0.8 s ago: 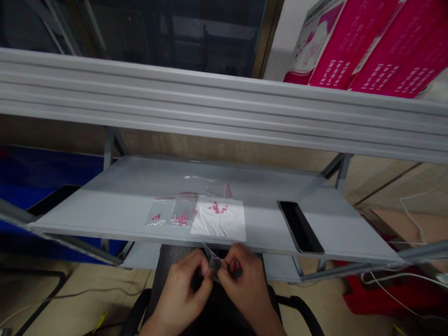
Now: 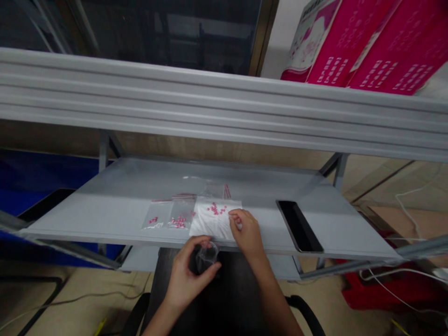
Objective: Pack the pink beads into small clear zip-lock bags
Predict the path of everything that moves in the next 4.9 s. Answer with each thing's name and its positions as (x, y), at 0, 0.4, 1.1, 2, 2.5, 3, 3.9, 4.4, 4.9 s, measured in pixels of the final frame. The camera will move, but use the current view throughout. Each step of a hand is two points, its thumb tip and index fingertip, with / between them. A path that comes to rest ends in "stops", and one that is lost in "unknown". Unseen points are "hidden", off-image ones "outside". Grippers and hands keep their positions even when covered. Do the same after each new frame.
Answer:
small clear zip-lock bag: (207, 256) (209, 248) (210, 245) (210, 244) (210, 244) (210, 244) (213, 245) (216, 255) (215, 249)
left hand: (213, 259)/(209, 240) (214, 252)/(211, 236) (216, 247)/(212, 232) (216, 247)/(212, 232) (215, 246)/(212, 231) (215, 246)/(212, 232) (219, 252)/(210, 227) (207, 250)/(205, 258) (200, 254)/(201, 250)
right hand: (232, 218)/(227, 217) (229, 206)/(222, 208) (227, 212)/(224, 214) (224, 215)/(220, 214) (223, 212)/(220, 214) (225, 212)/(221, 212) (224, 244)/(221, 246) (227, 247)/(225, 237) (234, 243)/(232, 248)

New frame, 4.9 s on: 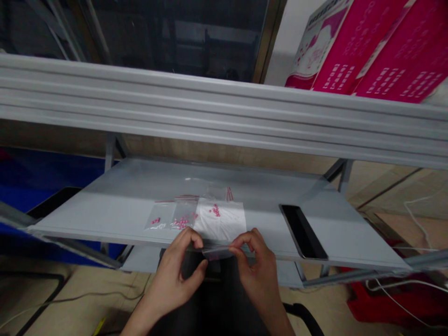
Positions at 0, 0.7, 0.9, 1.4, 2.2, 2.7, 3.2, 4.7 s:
small clear zip-lock bag: (217, 252) (214, 257) (210, 259) (153, 230) (165, 214) stops
small clear zip-lock bag: hidden hidden hidden hidden (208, 193) (221, 190) (219, 252) (215, 274)
left hand: (203, 256)/(204, 252) (204, 246)/(209, 254) (199, 247)/(202, 256) (140, 219)/(140, 226) (191, 194)/(195, 186) (208, 188)/(212, 188) (204, 253)/(207, 252) (221, 282)/(221, 257)
right hand: (236, 246)/(234, 251) (228, 249)/(224, 256) (223, 248)/(219, 256) (162, 218)/(157, 223) (226, 191)/(217, 189) (235, 192)/(232, 190) (228, 251)/(229, 262) (232, 273)/(234, 283)

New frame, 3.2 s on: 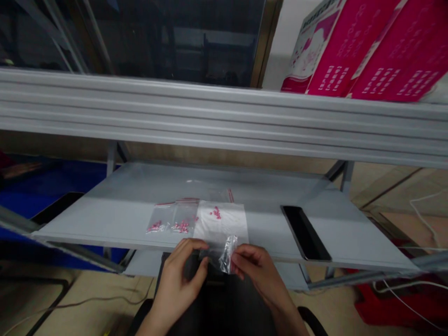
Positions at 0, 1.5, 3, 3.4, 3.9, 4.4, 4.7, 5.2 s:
small clear zip-lock bag: (220, 255) (216, 278) (210, 247) (211, 248) (210, 247) (210, 248) (209, 248) (208, 251)
left hand: (204, 256)/(207, 255) (223, 286)/(222, 260) (215, 250)/(212, 236) (216, 249)/(213, 237) (216, 248)/(212, 236) (214, 249)/(213, 236) (215, 249)/(213, 237) (212, 247)/(211, 237)
right hand: (229, 253)/(231, 265) (233, 276)/(236, 286) (221, 218)/(220, 221) (224, 218)/(220, 220) (224, 227)/(220, 228) (221, 222)/(218, 221) (218, 235)/(215, 235) (221, 214)/(218, 216)

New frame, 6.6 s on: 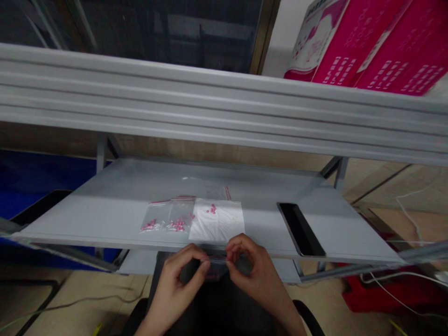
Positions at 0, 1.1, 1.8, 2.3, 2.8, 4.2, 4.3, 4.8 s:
small clear zip-lock bag: (216, 264) (216, 267) (189, 270) (147, 233) (157, 217) (164, 215) stops
small clear zip-lock bag: hidden hidden hidden hidden hidden (223, 200) (225, 212) (219, 260)
left hand: (207, 260)/(207, 270) (209, 255)/(215, 260) (177, 256)/(180, 264) (135, 216)/(143, 218) (149, 202)/(152, 197) (216, 200)/(217, 201) (214, 215)/(216, 214) (221, 266)/(212, 283)
right hand: (231, 264)/(226, 254) (223, 256)/(223, 262) (194, 259)/(188, 257) (161, 214)/(152, 218) (195, 192)/(186, 189) (235, 200)/(231, 201) (233, 214)/(231, 220) (210, 278)/(219, 285)

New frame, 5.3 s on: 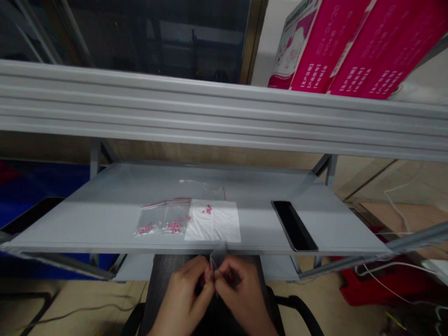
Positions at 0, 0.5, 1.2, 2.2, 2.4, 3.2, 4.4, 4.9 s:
small clear zip-lock bag: (216, 262) (206, 276) (199, 259) (197, 252) (196, 252) (194, 249) (195, 238) (183, 271)
left hand: (211, 274)/(209, 289) (217, 290)/(213, 257) (205, 255)/(202, 241) (203, 251)/(201, 239) (203, 250)/(201, 239) (201, 247)/(200, 238) (200, 230)/(200, 225) (191, 260)/(185, 245)
right hand: (217, 274)/(221, 286) (217, 273)/(223, 281) (212, 213)/(210, 214) (206, 210)/(201, 212) (204, 212)/(201, 214) (210, 209)/(205, 211) (199, 215)/(199, 220) (232, 291)/(228, 298)

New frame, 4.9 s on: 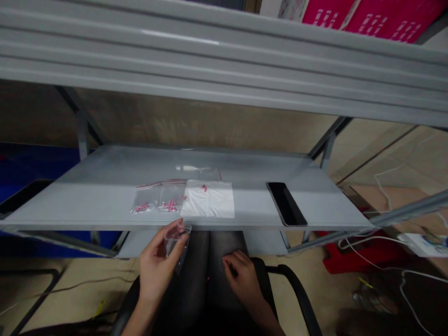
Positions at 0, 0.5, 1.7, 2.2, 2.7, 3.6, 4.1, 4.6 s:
small clear zip-lock bag: (178, 245) (182, 248) (174, 251) (181, 240) (195, 238) (201, 228) (198, 227) (195, 229)
left hand: (185, 234)/(180, 222) (189, 241)/(187, 227) (181, 240)/(178, 225) (186, 234)/(185, 220) (201, 234)/(202, 221) (210, 228)/(212, 218) (205, 227)/(203, 214) (203, 228)/(200, 215)
right hand: (225, 262)/(222, 268) (203, 276)/(204, 274) unknown

